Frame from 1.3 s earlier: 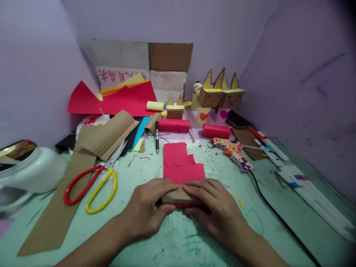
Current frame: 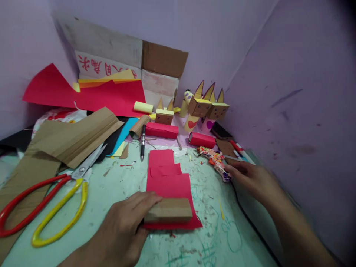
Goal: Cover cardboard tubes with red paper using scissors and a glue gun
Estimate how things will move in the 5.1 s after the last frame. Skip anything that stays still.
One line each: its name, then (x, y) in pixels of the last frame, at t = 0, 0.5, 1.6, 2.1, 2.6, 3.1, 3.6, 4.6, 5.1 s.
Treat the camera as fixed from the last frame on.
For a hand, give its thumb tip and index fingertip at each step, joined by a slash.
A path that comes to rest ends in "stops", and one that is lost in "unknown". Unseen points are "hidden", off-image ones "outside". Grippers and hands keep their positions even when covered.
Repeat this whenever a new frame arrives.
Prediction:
brown cardboard tube: (168, 210) (168, 212) (167, 214) (160, 207) (136, 180) (111, 169) (135, 178) (154, 197) (156, 198)
notched red paper sheet: (170, 185) (170, 185) (171, 188) (172, 188) (169, 209) (175, 168) (160, 195) (158, 216) (160, 220)
floral patterned glue gun: (215, 159) hidden hidden hidden hidden (220, 172) stops
left hand: (138, 224)/(162, 201) (140, 226)/(163, 202) (150, 225)/(162, 205) (142, 221)/(153, 200) (126, 192)/(123, 174) (106, 185)/(96, 163) (128, 190)/(127, 170) (145, 208)/(146, 188) (149, 207)/(149, 188)

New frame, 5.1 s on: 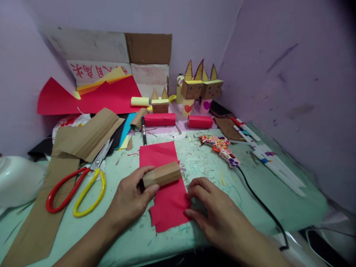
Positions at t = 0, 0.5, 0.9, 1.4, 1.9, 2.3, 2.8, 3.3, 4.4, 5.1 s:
brown cardboard tube: (161, 176) (162, 175) (156, 169) (150, 165) (149, 165) (150, 165) (162, 186) (163, 198) (139, 180) (141, 181)
notched red paper sheet: (166, 190) (164, 190) (164, 188) (164, 187) (165, 186) (165, 185) (163, 172) (163, 172) (167, 188) (162, 175)
left hand: (156, 182)/(155, 169) (155, 182)/(154, 169) (153, 177)/(150, 167) (148, 173)/(145, 164) (148, 172)/(145, 163) (149, 174)/(145, 165) (154, 197)/(152, 179) (156, 208)/(150, 188) (136, 191)/(130, 179) (140, 192)/(132, 179)
right hand: (192, 208)/(186, 204) (187, 203)/(176, 196) (184, 206)/(178, 202) (178, 198)/(179, 198) (174, 202)/(176, 198) (174, 194)/(179, 204) (212, 183)/(201, 177) (207, 203)/(199, 185) (165, 169)/(163, 165) (207, 171)/(208, 180)

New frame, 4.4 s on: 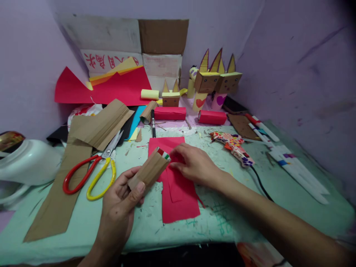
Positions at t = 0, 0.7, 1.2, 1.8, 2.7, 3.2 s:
brown cardboard tube: (149, 171) (151, 172) (178, 200) (178, 203) (179, 201) (179, 193)
notched red paper sheet: (175, 181) (171, 168) stops
left hand: (146, 181)/(139, 169) (150, 182)/(141, 169) (171, 208)/(171, 190) (167, 209)/(169, 190) (168, 208)/(169, 190) (158, 205)/(154, 178)
right hand: (174, 162)/(172, 158) (219, 168)/(219, 177) (213, 213)/(212, 197) (203, 219)/(195, 193) (204, 210)/(194, 203) (201, 199)/(191, 186)

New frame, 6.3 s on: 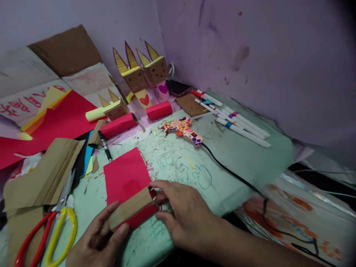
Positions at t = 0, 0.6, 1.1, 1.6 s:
brown cardboard tube: (132, 210) (137, 208) (141, 207) (142, 209)
left hand: (123, 214)/(115, 204) (128, 223)/(124, 202) (130, 230)/(126, 198) (130, 231)/(126, 198)
right hand: (157, 216)/(148, 187) (157, 211)/(151, 185) (155, 207)/(156, 186) (163, 191)/(166, 167)

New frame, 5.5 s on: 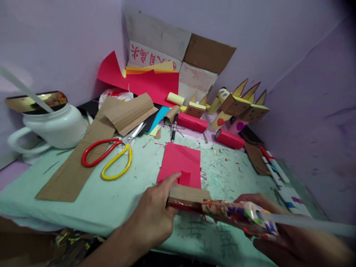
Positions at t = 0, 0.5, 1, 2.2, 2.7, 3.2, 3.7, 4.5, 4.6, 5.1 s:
brown cardboard tube: (189, 197) (189, 198) (187, 197) (186, 196) (187, 196) (187, 196) (189, 194) (187, 188) (185, 187) (179, 183)
notched red paper sheet: (181, 169) (181, 169) (181, 169) (185, 169) (185, 169) (184, 169) (187, 171) (192, 167) (191, 165) (185, 164)
left hand: (173, 207)/(180, 174) (173, 206)/(179, 174) (173, 205)/(177, 173) (176, 203)/(176, 173) (179, 202)/(176, 174) (180, 201)/(176, 176) (179, 197)/(171, 169) (186, 192)/(187, 166) (183, 190)/(184, 164) (179, 184)/(178, 155)

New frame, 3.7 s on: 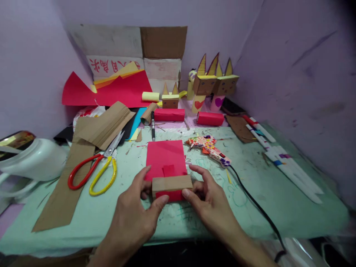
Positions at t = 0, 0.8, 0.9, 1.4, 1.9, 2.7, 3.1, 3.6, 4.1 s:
brown cardboard tube: (172, 185) (171, 181) (170, 180) (165, 178) (173, 176) (174, 173) (172, 176) hidden hidden
notched red paper sheet: (167, 165) (171, 159) (171, 158) (168, 158) (174, 156) (169, 156) (170, 159) hidden hidden
left hand: (162, 192)/(151, 168) (170, 184)/(166, 160) (167, 183)/(164, 159) (163, 179)/(159, 152) (170, 181)/(174, 155) (170, 176)/(172, 172) (161, 178)/(168, 174) unknown
right hand: (185, 189)/(187, 168) (223, 173)/(222, 168) (209, 179)/(205, 158) (206, 178)/(197, 154) (182, 189)/(175, 168) (179, 185)/(179, 156) (199, 159)/(192, 148) (198, 166)/(191, 150) (198, 167)/(191, 150)

